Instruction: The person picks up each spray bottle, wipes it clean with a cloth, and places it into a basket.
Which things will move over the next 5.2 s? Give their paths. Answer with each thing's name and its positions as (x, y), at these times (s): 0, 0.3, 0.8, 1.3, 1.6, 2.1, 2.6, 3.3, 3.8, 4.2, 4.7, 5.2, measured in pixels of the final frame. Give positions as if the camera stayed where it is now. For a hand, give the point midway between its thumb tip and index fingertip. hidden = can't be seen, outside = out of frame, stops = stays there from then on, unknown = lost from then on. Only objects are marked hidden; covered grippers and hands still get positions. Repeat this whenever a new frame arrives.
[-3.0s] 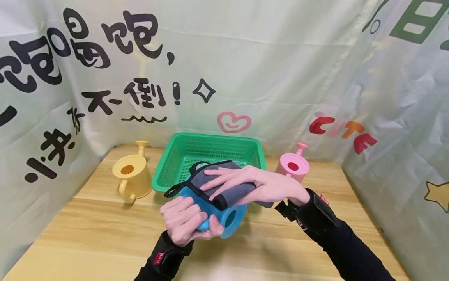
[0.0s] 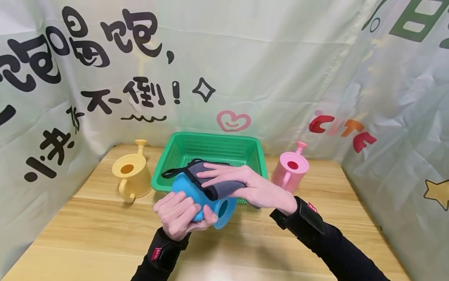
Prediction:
blue watering can: (203, 200) (203, 202) (201, 201) (203, 202) (201, 201) (201, 203) (211, 205) (214, 212) (206, 196) (208, 185) (211, 181) (213, 175)
gray cloth with black trim: (219, 181) (215, 182) (217, 182) (217, 182) (216, 182) (217, 182) (217, 181) (213, 184) (236, 175) (262, 161) (293, 160) (321, 164)
left hand: (199, 214) (199, 214) (198, 214) (199, 215) (199, 216) (199, 216) (209, 220) (208, 220) (201, 214) (197, 192) (197, 177) (199, 171)
right hand: (216, 192) (216, 194) (218, 192) (217, 194) (216, 195) (214, 195) (209, 186) (212, 194) (229, 172) (282, 145) (328, 153) (358, 165)

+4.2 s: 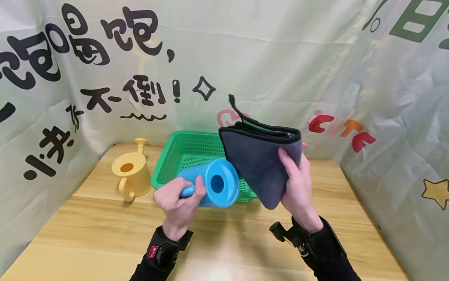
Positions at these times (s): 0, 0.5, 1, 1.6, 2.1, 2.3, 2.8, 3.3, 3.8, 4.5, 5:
blue watering can: (208, 184) (212, 180) (213, 174) (230, 174) (224, 172) (216, 158) (217, 166) (210, 156) (210, 156) (224, 167) (203, 155)
gray cloth with black trim: (262, 160) (293, 159) (322, 163) (267, 167) (258, 168) (254, 168) (250, 170) (245, 173) (245, 173) (254, 168) (269, 174)
left hand: (198, 191) (197, 176) (199, 170) (207, 177) (206, 179) (205, 177) (198, 173) (197, 171) (199, 173) (198, 172) (183, 164)
right hand: (282, 144) (328, 152) (359, 164) (273, 166) (244, 177) (232, 184) (238, 185) (230, 194) (232, 192) (254, 174) (289, 160)

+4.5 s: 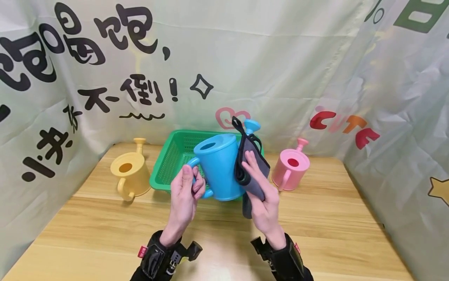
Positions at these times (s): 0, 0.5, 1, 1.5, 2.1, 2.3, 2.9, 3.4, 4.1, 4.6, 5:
blue watering can: (220, 167) (200, 155) (192, 156) (185, 157) (182, 161) (185, 164) stops
gray cloth with black trim: (251, 168) (266, 173) (267, 174) (268, 174) (268, 174) (269, 174) (271, 173) (271, 174) (273, 174) stops
left hand: (194, 173) (179, 164) unknown
right hand: (251, 174) (287, 159) (289, 159) (289, 160) (290, 159) (291, 160) (292, 160) (293, 160) (297, 159) (298, 158) (301, 158)

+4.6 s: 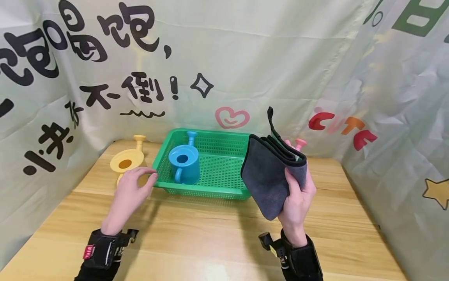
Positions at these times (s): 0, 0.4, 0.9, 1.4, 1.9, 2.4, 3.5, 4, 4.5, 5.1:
gray cloth with black trim: (271, 172) (273, 172) (273, 172) (274, 172) (274, 172) (276, 172) (276, 172) (281, 169) (265, 170) (265, 178)
yellow watering can: (128, 164) (128, 164) (128, 164) (131, 172) (130, 172) (124, 169) (147, 157) (180, 153) (207, 151) (228, 161)
left hand: (158, 174) (126, 171) (123, 182) (130, 183) (130, 182) (116, 180) (140, 184) (168, 183) (195, 187) (217, 203)
right hand: (295, 157) (298, 157) (298, 158) (299, 157) (299, 158) (301, 158) (305, 155) (308, 152) (295, 158) (264, 164)

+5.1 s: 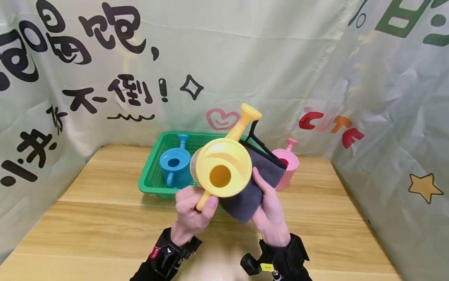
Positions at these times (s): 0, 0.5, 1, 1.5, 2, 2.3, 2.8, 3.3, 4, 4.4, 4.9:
gray cloth with black trim: (258, 180) (259, 173) (262, 171) (258, 169) (243, 166) (234, 174) (235, 172) (231, 178) (232, 178) (237, 173) (236, 173)
yellow watering can: (222, 167) (207, 160) (218, 167) (220, 172) (217, 176) (203, 170) (207, 174) (200, 163) (201, 164) (212, 178) (210, 178)
left hand: (211, 207) (190, 198) (201, 192) (199, 185) (195, 183) stops
right hand: (257, 165) (265, 162) (264, 164) (257, 167) (242, 171) (229, 183) (232, 184) (227, 193) (228, 193) (236, 183) (236, 186)

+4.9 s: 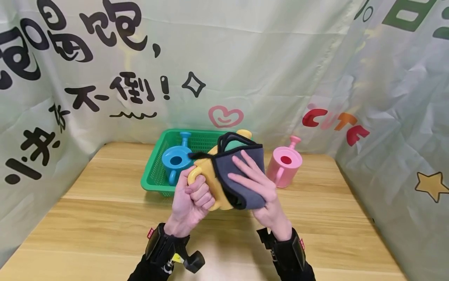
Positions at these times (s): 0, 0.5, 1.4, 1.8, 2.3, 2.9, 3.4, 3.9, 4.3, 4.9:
gray cloth with black trim: (239, 172) (235, 179) (237, 173) (233, 178) (233, 180) (239, 173) (236, 175) (239, 174) (243, 171) (234, 176)
yellow watering can: (212, 176) (201, 165) (204, 169) (199, 164) (199, 161) (216, 181) (205, 168) (206, 174) (218, 181) (203, 171)
left hand: (195, 181) (195, 182) (197, 181) (191, 180) (188, 179) (201, 184) (193, 182) (184, 178) (194, 182) (195, 183)
right hand: (239, 185) (233, 196) (236, 184) (232, 196) (231, 196) (242, 182) (237, 189) (244, 188) (246, 180) (234, 191)

